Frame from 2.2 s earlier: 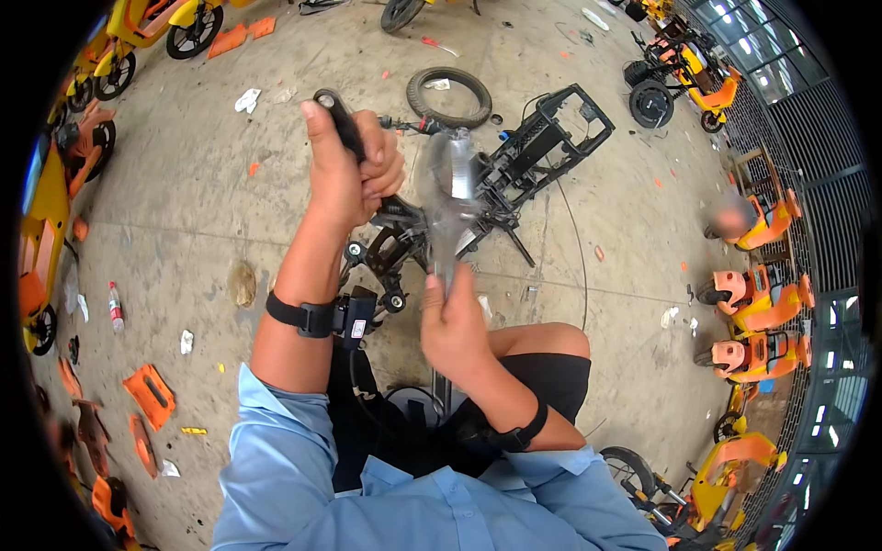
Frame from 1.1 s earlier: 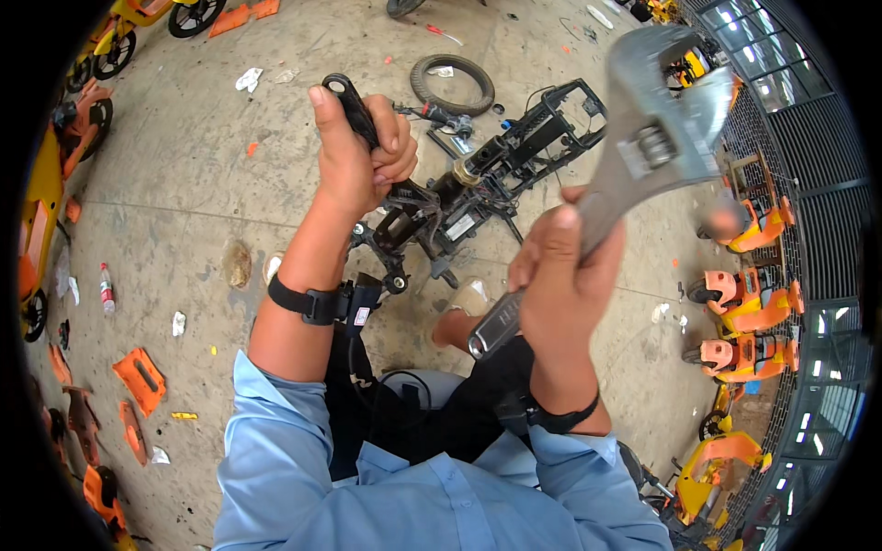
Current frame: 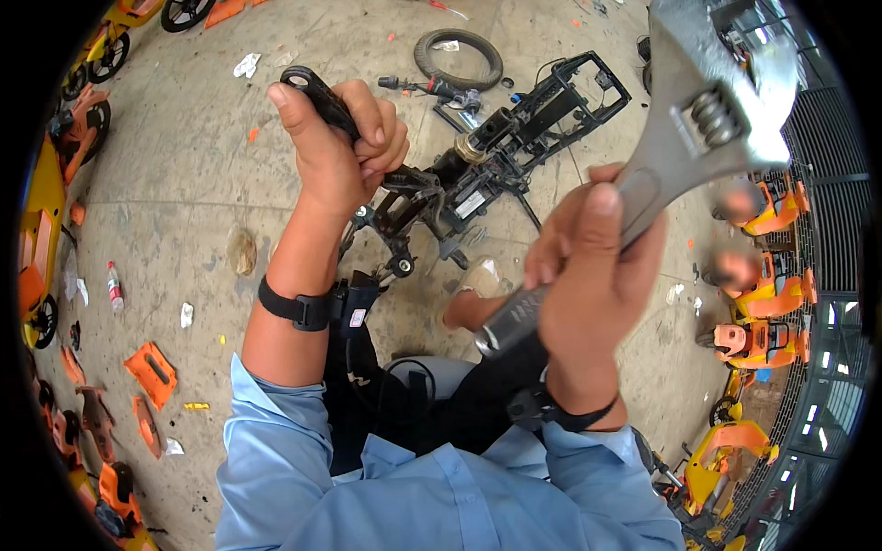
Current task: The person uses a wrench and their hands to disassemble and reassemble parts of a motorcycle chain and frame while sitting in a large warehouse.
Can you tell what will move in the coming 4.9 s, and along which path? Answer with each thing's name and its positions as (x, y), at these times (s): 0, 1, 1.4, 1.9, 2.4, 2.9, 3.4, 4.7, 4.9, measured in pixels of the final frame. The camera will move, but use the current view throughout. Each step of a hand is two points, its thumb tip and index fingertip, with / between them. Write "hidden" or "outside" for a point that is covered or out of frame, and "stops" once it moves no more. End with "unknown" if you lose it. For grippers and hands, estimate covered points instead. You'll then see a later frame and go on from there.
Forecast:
large silver adjustable wrench: (637, 200) (532, 248) (477, 270) (459, 242) (459, 248) (506, 215) (525, 217) (518, 236) (518, 237)
black adjustable wrench: (350, 132) (324, 152) (345, 130) (325, 126) (319, 122) (420, 239) (416, 261) (465, 225) (482, 231)
left hand: (265, 88)/(363, 140) (291, 125)/(330, 145) (337, 109)/(357, 140) (323, 110)/(338, 139) (317, 110)/(333, 135) (461, 235)/(454, 232) (430, 260)/(425, 256) (496, 225)/(491, 214) (501, 236)/(495, 220)
right hand: (600, 188)/(584, 176) (533, 211)/(528, 213) (464, 245)/(464, 254) (443, 231)/(458, 236) (445, 230)/(457, 222) (495, 182)/(497, 191) (529, 191)/(533, 196) (514, 213)/(506, 206) (511, 209)/(507, 194)

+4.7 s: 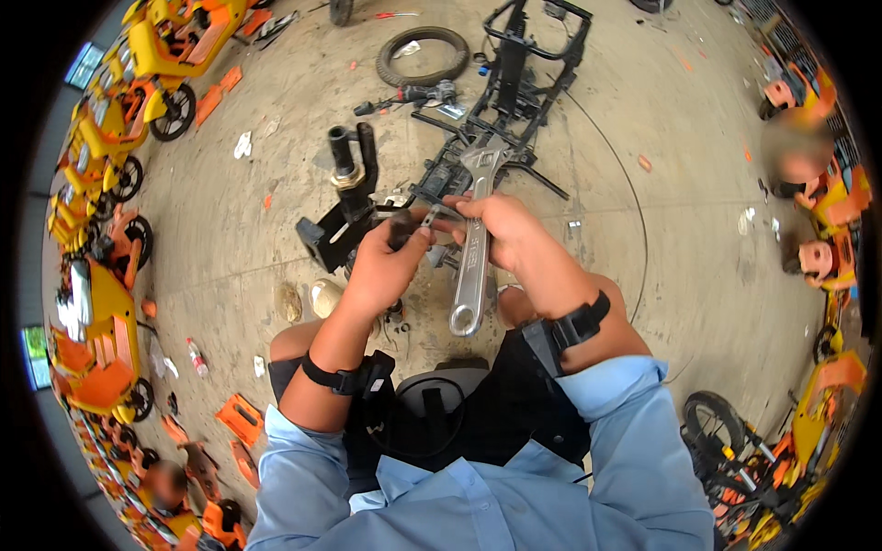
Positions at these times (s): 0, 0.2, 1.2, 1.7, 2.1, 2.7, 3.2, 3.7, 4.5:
large silver adjustable wrench: (477, 227) (462, 232) (424, 215) (424, 217) (428, 212) (418, 222) (417, 220) (417, 220) (468, 222)
black adjustable wrench: (395, 241) (403, 245) (285, 265) (285, 264) (280, 262) (281, 265) (280, 268) (256, 272) (394, 245)
short piece of metal chain: (430, 219) (430, 215) (354, 220) (355, 222) (356, 216) (353, 223) (358, 223) (371, 213) (431, 214)
left hand: (424, 230)/(427, 218) (422, 244)/(419, 227) (315, 254)/(310, 249) (320, 246)/(314, 234) (313, 244)/(311, 237) (310, 248)/(306, 247) (302, 241)/(305, 244) (270, 237)/(283, 241) (425, 245)/(416, 212)
right hand: (461, 204)/(453, 200) (436, 207)/(438, 190) (403, 186)/(402, 181) (404, 184)/(405, 181) (411, 180)/(411, 176) (402, 192)/(402, 187) (402, 192)/(398, 186) (399, 189)/(397, 183) (445, 173)/(444, 175)

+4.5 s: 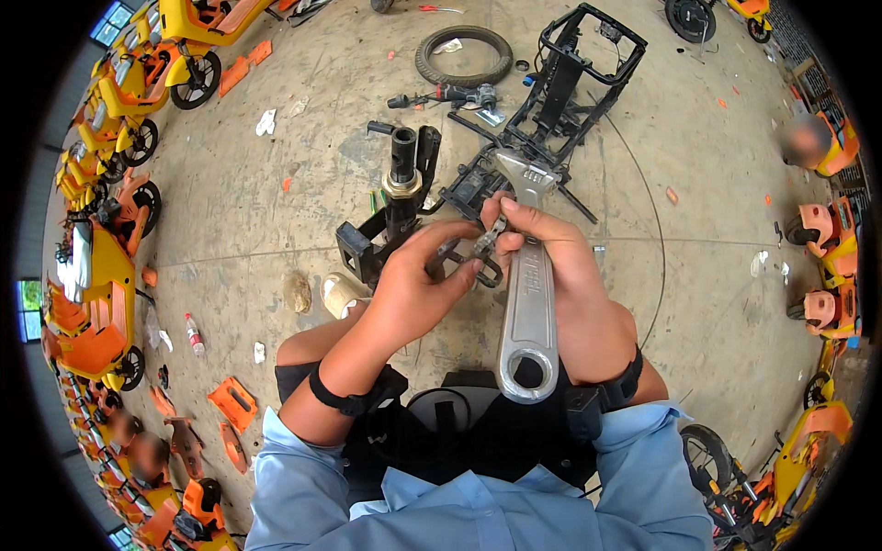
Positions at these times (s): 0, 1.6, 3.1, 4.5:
large silver adjustable wrench: (531, 255) (467, 265) (407, 267) (404, 267)
black adjustable wrench: (441, 264) (320, 271) (243, 273) (255, 275)
short piece of metal chain: (488, 238) (402, 243) hidden hidden
left hand: (474, 269)/(468, 231) (358, 252)/(349, 247) (188, 230)/(231, 228) (197, 240)/(244, 250)
right hand: (514, 199)/(509, 199) (447, 246)/(458, 220) (373, 224)/(413, 236) (370, 226)/(408, 236)

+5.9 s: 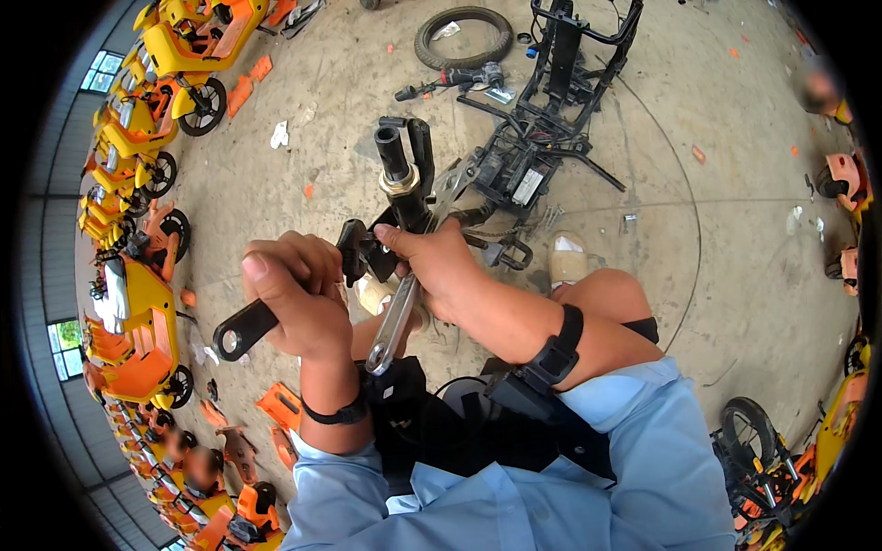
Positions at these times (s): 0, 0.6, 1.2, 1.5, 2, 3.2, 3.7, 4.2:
large silver adjustable wrench: (422, 255) (418, 258) (480, 192) (414, 192) (390, 200) (373, 199) stops
black adjustable wrench: (300, 289) (284, 262) (287, 250) (294, 250) (291, 260) (278, 261) (309, 283) (302, 282)
short piece of metal chain: hidden hidden (403, 239) (386, 225) hidden hidden hidden hidden
left hand: (243, 254)/(297, 271) (234, 210)/(282, 238) (257, 188)/(305, 224) (257, 189)/(299, 222) (262, 197)/(300, 229) (238, 202)/(284, 241) (281, 232)/(318, 261) (267, 232)/(310, 262)
right hand: (379, 228)/(416, 229) (379, 227)/(413, 232) (445, 218)/(458, 189) (399, 233)/(408, 200) (381, 237)/(389, 206) (386, 236)/(385, 213) stops

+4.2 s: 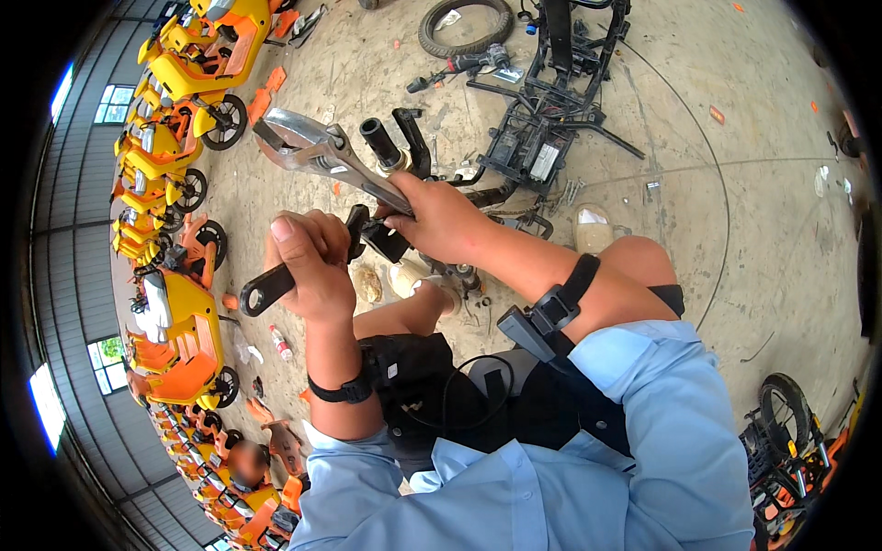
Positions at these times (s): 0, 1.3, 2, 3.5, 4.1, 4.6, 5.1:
large silver adjustable wrench: (380, 189) (395, 181) (400, 205) (465, 188) (431, 187) (422, 190) (414, 196)
black adjustable wrench: (306, 263) (301, 263) (299, 257) (319, 243) (311, 259) (305, 262) (302, 264)
short piece of metal chain: hidden (388, 221) (381, 222) (431, 222) (404, 224) (399, 224) (392, 224)
left hand: (272, 223)/(314, 246) (269, 214)/(305, 254) (266, 211)/(302, 247) (284, 203)/(326, 230) (277, 217)/(321, 252) (274, 218)/(309, 256) (270, 219)/(306, 256)
right hand: (392, 222)/(390, 200) (403, 203)/(420, 196) (404, 224)/(427, 221) (451, 203)/(464, 200) (431, 211)/(448, 206) (428, 212)/(447, 210) (420, 218)/(438, 214)

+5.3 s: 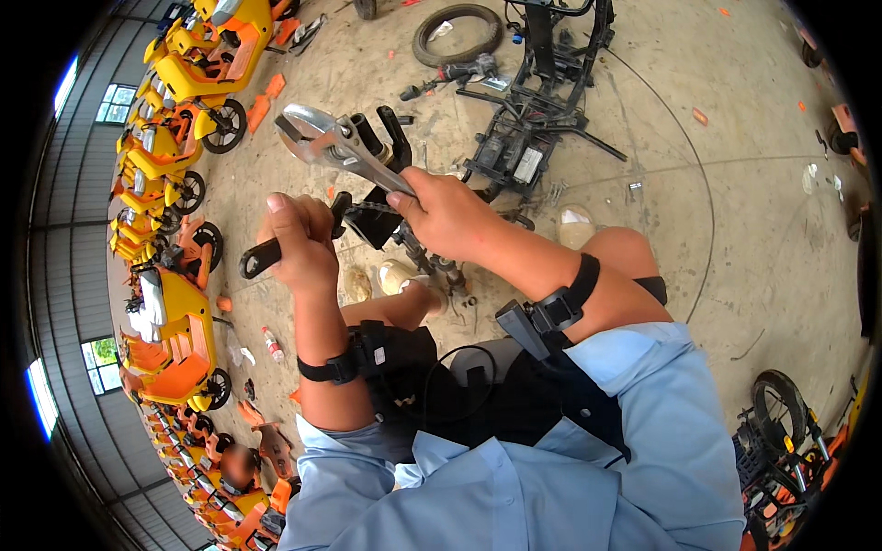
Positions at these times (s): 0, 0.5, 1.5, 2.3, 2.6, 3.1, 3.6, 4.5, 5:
large silver adjustable wrench: (390, 180) (385, 205) (397, 209) (365, 150) (399, 190) (451, 143) (514, 129) (539, 121) (499, 174)
black adjustable wrench: (295, 240) (301, 241) (289, 243) (282, 247) (318, 280) (319, 284) (446, 267) (463, 246) (421, 248)
short piece of metal chain: (371, 207) (368, 207) (363, 208) hidden hidden hidden hidden hidden (453, 214)
left hand: (271, 197)/(300, 231) (283, 200)/(307, 238) (264, 201)/(290, 233) (258, 204)/(285, 238) (294, 251)/(316, 278) (302, 252)/(320, 281) (460, 247)/(471, 245) (481, 237)/(476, 246) (448, 231)/(455, 208)
right hand: (391, 198)/(409, 198) (376, 218)/(396, 216) (388, 215)/(406, 215) (344, 173)/(370, 169) (389, 204)/(409, 205) (429, 149)/(442, 163) (488, 106)/(498, 119) (512, 101)/(523, 108) (463, 169)/(474, 164)

